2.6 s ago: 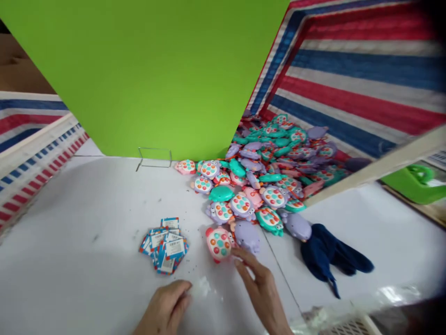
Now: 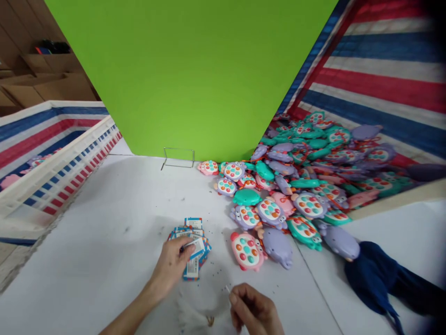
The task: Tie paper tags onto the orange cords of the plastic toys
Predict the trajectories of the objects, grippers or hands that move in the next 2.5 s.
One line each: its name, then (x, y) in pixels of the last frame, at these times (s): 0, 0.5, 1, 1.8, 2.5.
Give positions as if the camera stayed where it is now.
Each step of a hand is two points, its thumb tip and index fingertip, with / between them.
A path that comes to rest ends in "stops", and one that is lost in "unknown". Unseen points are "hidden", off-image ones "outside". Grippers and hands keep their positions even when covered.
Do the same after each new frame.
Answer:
blue and white paper tag: (196, 247) (211, 263) (215, 268) (218, 275) (235, 328)
left hand: (196, 247)/(197, 256) (214, 263)/(213, 263) (216, 273)/(214, 276) (221, 279)/(218, 286) (231, 314)/(234, 326)
right hand: (229, 290)/(231, 308) (221, 270)/(225, 291) (220, 274)/(224, 295) (223, 276)/(229, 297) (242, 305)/(239, 321)

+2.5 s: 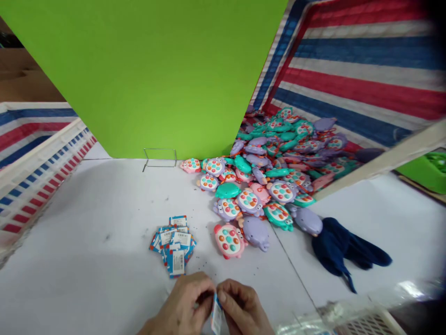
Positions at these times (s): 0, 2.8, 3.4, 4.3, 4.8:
pink plastic toy with colored buttons: (229, 240) (228, 262) (230, 267) (225, 270) (222, 270)
blue and white paper tag: (216, 315) (264, 296) (248, 273) (228, 247) (220, 243)
left hand: (212, 303)/(216, 313) (229, 238)/(232, 245) (228, 243)/(234, 249) (219, 236)/(218, 246) (214, 236)/(214, 246)
right hand: (220, 291)/(220, 307) (250, 268)/(247, 281) (238, 245)/(232, 253) (246, 256)/(241, 265) unknown

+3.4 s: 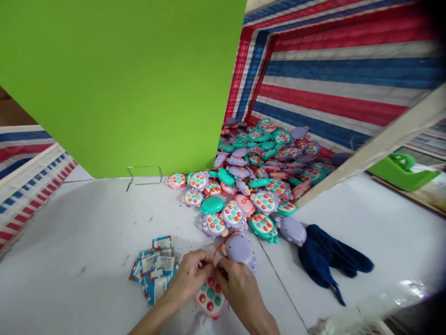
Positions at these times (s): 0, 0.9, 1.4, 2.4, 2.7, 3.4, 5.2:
pink plastic toy with colored buttons: (211, 295) (203, 300) (199, 301) (197, 305) (198, 303) (197, 303) hidden
blue and white paper tag: (231, 300) (211, 271) (202, 267) (204, 288) (204, 289) (203, 291) hidden
left hand: (210, 267)/(216, 273) (201, 259)/(200, 270) (195, 260)/(196, 271) (211, 265)/(216, 273) (211, 268)/(215, 277) (206, 276)/(212, 281) outside/(155, 323)
right hand: (222, 267)/(216, 277) (228, 280)/(225, 291) unknown

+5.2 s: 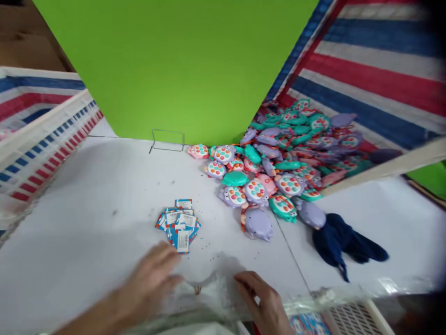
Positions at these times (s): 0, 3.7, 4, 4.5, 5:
blue and white paper tag: hidden hidden (199, 241) (205, 245) (201, 254)
right hand: (241, 283)/(235, 282) (210, 248)/(205, 254) (217, 253)/(216, 266) (209, 254)/(209, 269) (208, 259)/(213, 272)

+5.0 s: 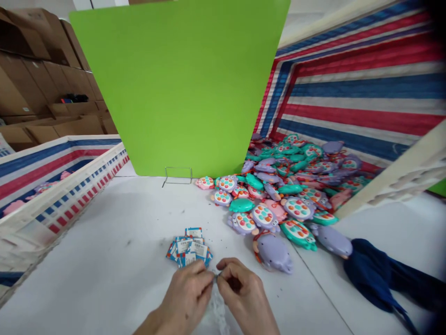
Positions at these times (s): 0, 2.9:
purple plastic toy with orange cord: (274, 252) (284, 256)
left hand: (211, 280)/(215, 298) (285, 254)/(275, 259)
right hand: (221, 278)/(226, 292) (288, 280)/(275, 275)

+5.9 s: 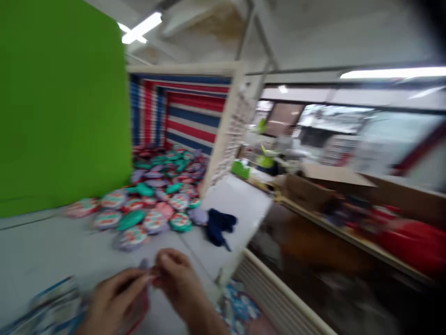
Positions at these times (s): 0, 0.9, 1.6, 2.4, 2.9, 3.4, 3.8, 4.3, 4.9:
purple plastic toy with orange cord: (141, 288) (120, 295) (123, 306) (111, 317) outside hidden hidden hidden hidden
blue and white paper tag: hidden (135, 310) (124, 316) (57, 319) (10, 320) hidden hidden hidden hidden
left hand: (153, 273)/(150, 277) (143, 281)/(150, 286) (134, 296)/(139, 306) (126, 310)/(134, 316) (35, 300)/(53, 295) unknown
right hand: (155, 256)/(151, 266) (149, 278)/(147, 277) (136, 295)/(136, 287) (127, 309)/(142, 322) unknown

